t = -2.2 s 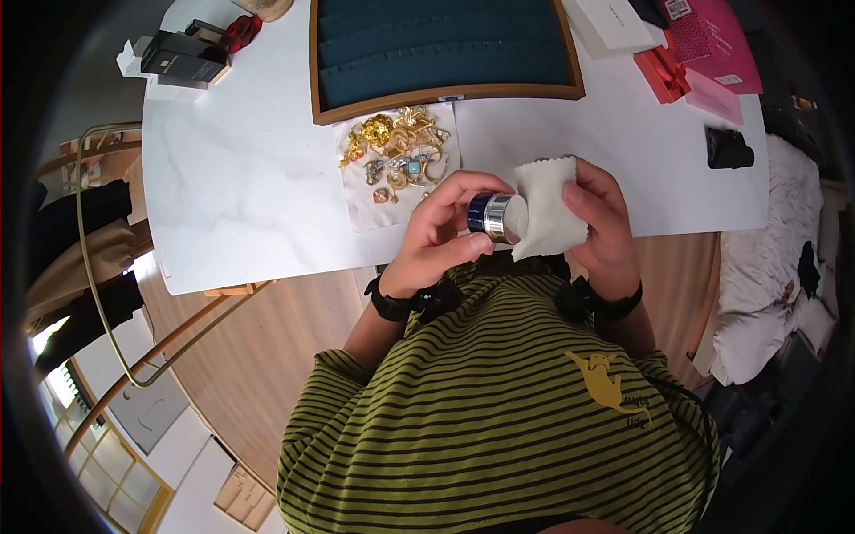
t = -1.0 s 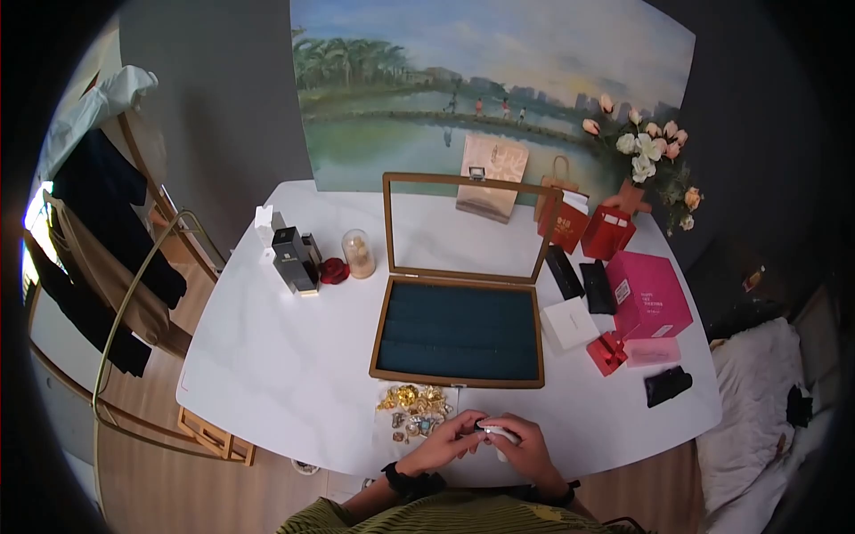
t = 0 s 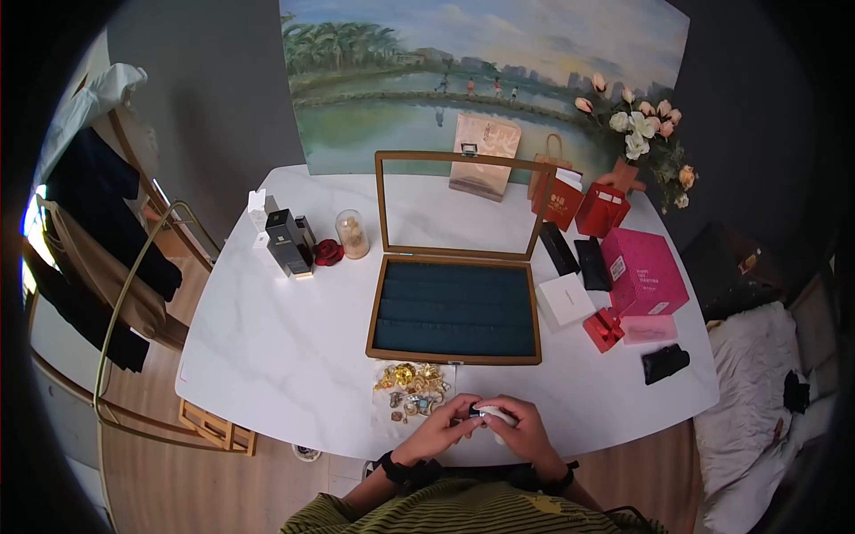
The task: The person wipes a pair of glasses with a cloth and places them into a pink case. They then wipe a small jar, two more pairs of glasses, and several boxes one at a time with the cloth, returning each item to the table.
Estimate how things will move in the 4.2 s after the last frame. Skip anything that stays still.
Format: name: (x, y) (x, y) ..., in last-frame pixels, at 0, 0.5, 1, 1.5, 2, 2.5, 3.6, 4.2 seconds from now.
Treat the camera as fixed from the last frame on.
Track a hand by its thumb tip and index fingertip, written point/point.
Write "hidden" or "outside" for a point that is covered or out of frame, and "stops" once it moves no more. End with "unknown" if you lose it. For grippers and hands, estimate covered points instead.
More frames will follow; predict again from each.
small dark blue jar with silver lid: (477, 413) (473, 411) (473, 408) (470, 415) (465, 419) (474, 413) (488, 428) (486, 422)
small white cleaning cloth: (498, 414) (494, 411) (493, 408) (487, 419) (482, 432) (507, 432) (497, 424) (507, 420)
left hand: (479, 421)/(484, 405) (476, 421)/(480, 404) (474, 418)/(480, 404) (466, 419)/(477, 412) (461, 422)/(472, 415) (472, 416)/(476, 405) (488, 431)/(495, 421) (492, 437)/(479, 412)
right hand: (486, 419)/(479, 407) (485, 418)/(479, 402) (486, 416)/(482, 398) (476, 427)/(473, 404) (471, 432)/(465, 408) (494, 422)/(494, 408) (491, 419)/(492, 417) (517, 412)/(506, 403)

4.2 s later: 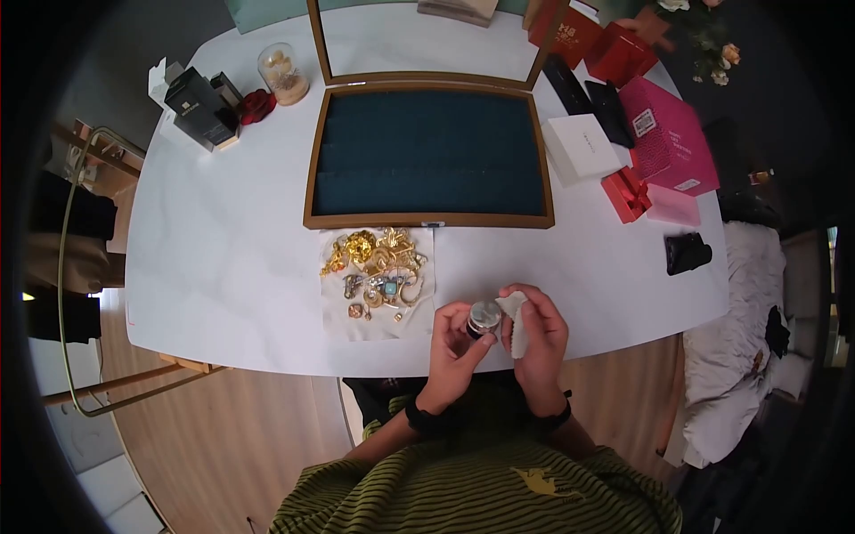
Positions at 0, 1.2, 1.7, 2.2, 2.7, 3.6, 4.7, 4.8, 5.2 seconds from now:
small dark blue jar with silver lid: (482, 318) (459, 333) (461, 322) (471, 321) (476, 319) (469, 327) (468, 315) stops
small white cleaning cloth: (514, 318) (481, 332) (487, 318) (500, 317) (507, 316) (500, 321) (506, 322) (501, 329) (509, 338)
right hand: (529, 304)/(511, 290) (477, 337)/(468, 319) (477, 327)/(479, 294) (476, 332)/(486, 298) (488, 329)/(492, 297) (485, 322)/(485, 307) (494, 323)/(496, 330) (502, 315)/(493, 323) (504, 325)/(493, 338)

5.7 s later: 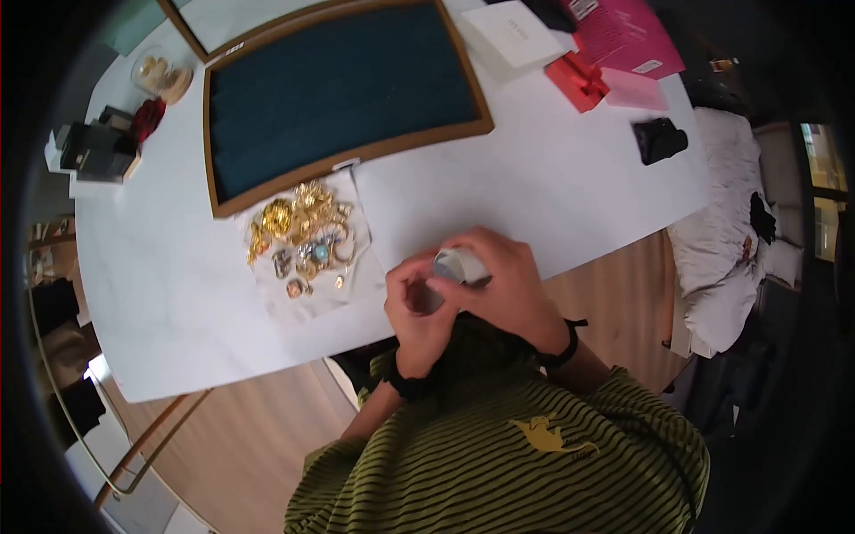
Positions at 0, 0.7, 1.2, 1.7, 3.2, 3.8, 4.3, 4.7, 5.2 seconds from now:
small dark blue jar with silver lid: (445, 271) (483, 243) (545, 94) (533, 85) (533, 96) stops
small white cleaning cloth: (465, 264) (502, 242) (557, 93) (544, 85) hidden hidden hidden hidden (466, 302)
red box base with black lining: (574, 85) (574, 85) (574, 85) (574, 85) (550, 205) (431, 274) (420, 279) (418, 286) (410, 296)
red box lid with ribbon bow: (580, 77) (580, 77) (580, 77) (580, 77) (562, 193) (471, 244) (492, 231) (486, 236) (463, 237)
folding metal-framed glasses: hidden hidden hidden hidden hidden (436, 265) (425, 279) (422, 283) (418, 296)
left hand: (463, 285)/(424, 258) (466, 282)/(443, 247) (451, 275)/(448, 267) (451, 276)/(452, 271) (453, 281)/(436, 243) (411, 289)/(393, 236) (359, 286)/(383, 228) (356, 295)/(387, 227) (342, 293)/(393, 233)
right hand: (437, 278)/(452, 246) (466, 258)/(476, 223) (535, 104)/(556, 88) (525, 99)/(544, 78) (548, 246)/(554, 179) (455, 302)/(461, 227) (492, 234)/(482, 227) (490, 233)/(500, 214) (486, 272)/(473, 265)

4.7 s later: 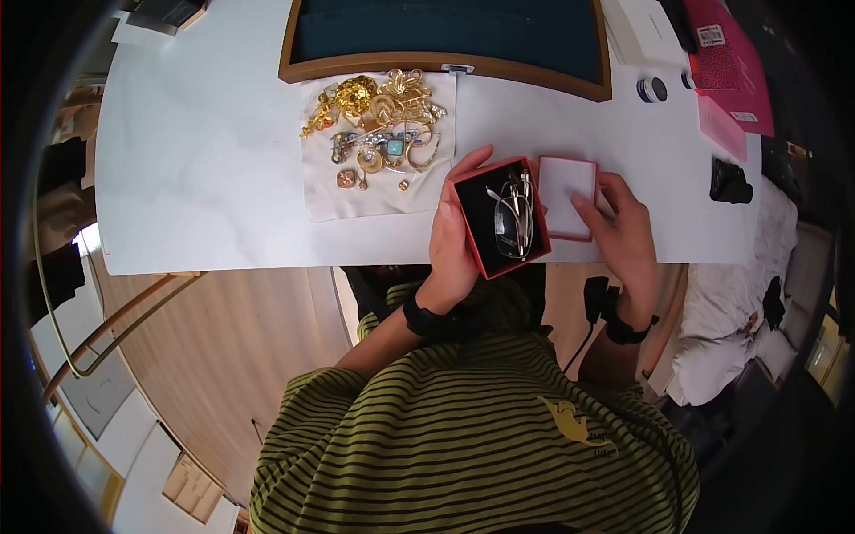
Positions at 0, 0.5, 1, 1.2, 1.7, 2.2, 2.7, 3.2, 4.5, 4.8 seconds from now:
small white cleaning cloth: hidden (561, 253) (564, 271) (591, 257) (587, 242) (587, 245) (585, 252) (598, 247) (547, 266) (534, 276)
red box base with black lining: (501, 219) (498, 225) (512, 246) (515, 239) (519, 239) (515, 231) (513, 231) (509, 227) (519, 177) (519, 177)
folding metal-framed glasses: (512, 216) (511, 228) (524, 250) (524, 243) (521, 247) (518, 240) (516, 245) (526, 232) (519, 205) (517, 204)
left hand: (440, 203)/(486, 146) (430, 194)/(499, 153) (450, 208)/(511, 173) (480, 202)/(511, 178) (499, 203)/(521, 179) (492, 187)/(519, 178) (489, 187)/(517, 181) (481, 184)/(511, 177) (507, 237)/(500, 204) (510, 235)/(493, 191)
right hand: (579, 195)/(589, 181) (591, 230)/(584, 217) (562, 227)/(569, 213) (579, 226)/(587, 196) (552, 232)/(554, 206) (551, 235)/(553, 208) (545, 248)/(548, 225) (556, 248)/(565, 225) (528, 240)/(551, 216) (520, 246)/(544, 232)

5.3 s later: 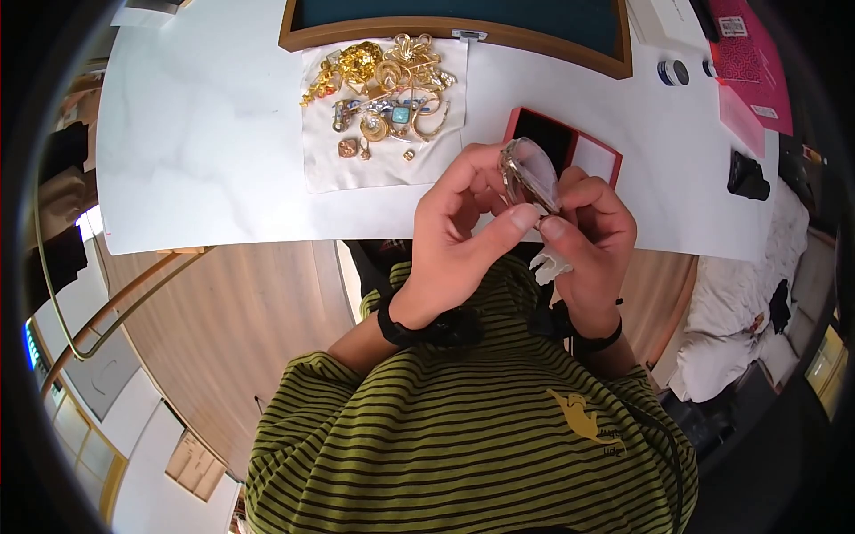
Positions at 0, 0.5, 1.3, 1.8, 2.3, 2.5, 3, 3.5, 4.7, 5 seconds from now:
small white cleaning cloth: (550, 259) (537, 278) (531, 212) (566, 204) (555, 190) (565, 194) (573, 195) (558, 207) (560, 211) (581, 200)
folding metal-framed glasses: (530, 179) (505, 210) (499, 269) (503, 259) (502, 250) (507, 254) (520, 228) (515, 242) (506, 205) (519, 192)
left hand: (537, 218)/(526, 163) (509, 223)/(511, 177) (474, 234)/(530, 202) (498, 228)/(547, 231) (499, 192)/(524, 257) (500, 199)/(533, 262) (505, 198)/(546, 226) (510, 212)/(542, 228) (500, 178)/(527, 181) (516, 206)/(519, 179)
right hand: (540, 224)/(558, 209) (519, 262)/(534, 224) (543, 221)/(536, 192) (534, 234)/(531, 190) (580, 174)/(536, 174) (557, 194)/(534, 188) (583, 197)/(587, 180) (532, 223)/(538, 188) (522, 244)/(540, 170) (549, 228)/(556, 168)

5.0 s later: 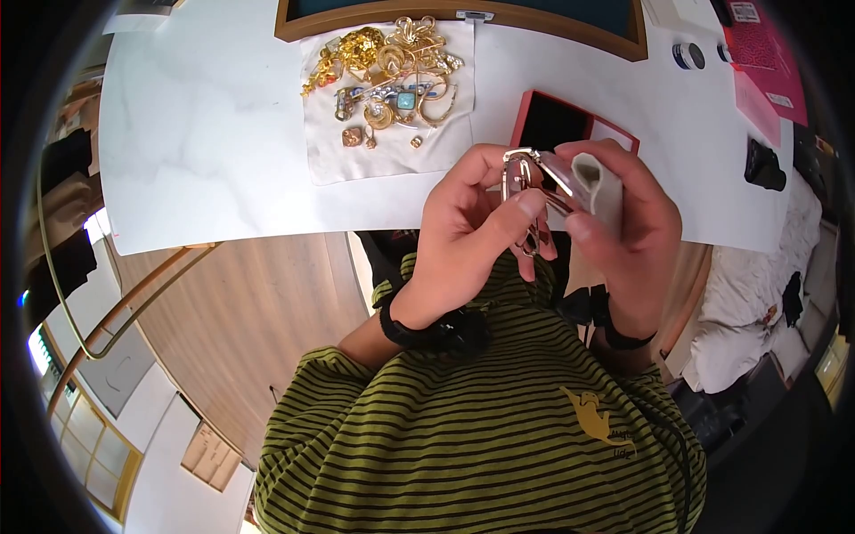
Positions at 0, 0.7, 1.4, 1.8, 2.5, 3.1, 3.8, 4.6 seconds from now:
small white cleaning cloth: (598, 190) (626, 124) (662, 147) (656, 125) (675, 157) (625, 191) (597, 196) (550, 275)
folding metal-framed glasses: (532, 180) (565, 185) (563, 184) (558, 176) (538, 153) (539, 153) (539, 148) (521, 141)
left hand: (529, 196)/(531, 167) (534, 211)/(555, 224) (535, 206)/(554, 225) (528, 195)/(547, 223) (513, 175)/(543, 202) (515, 176)/(540, 198) (520, 181)/(543, 198) (491, 156)/(528, 190)
right hand: (565, 219)/(571, 154) (637, 119)/(623, 118) (591, 163)/(623, 101) (618, 162)/(627, 137) (660, 164)/(679, 153) (636, 187)/(627, 173) (586, 215)/(578, 165) (522, 305)/(522, 273)

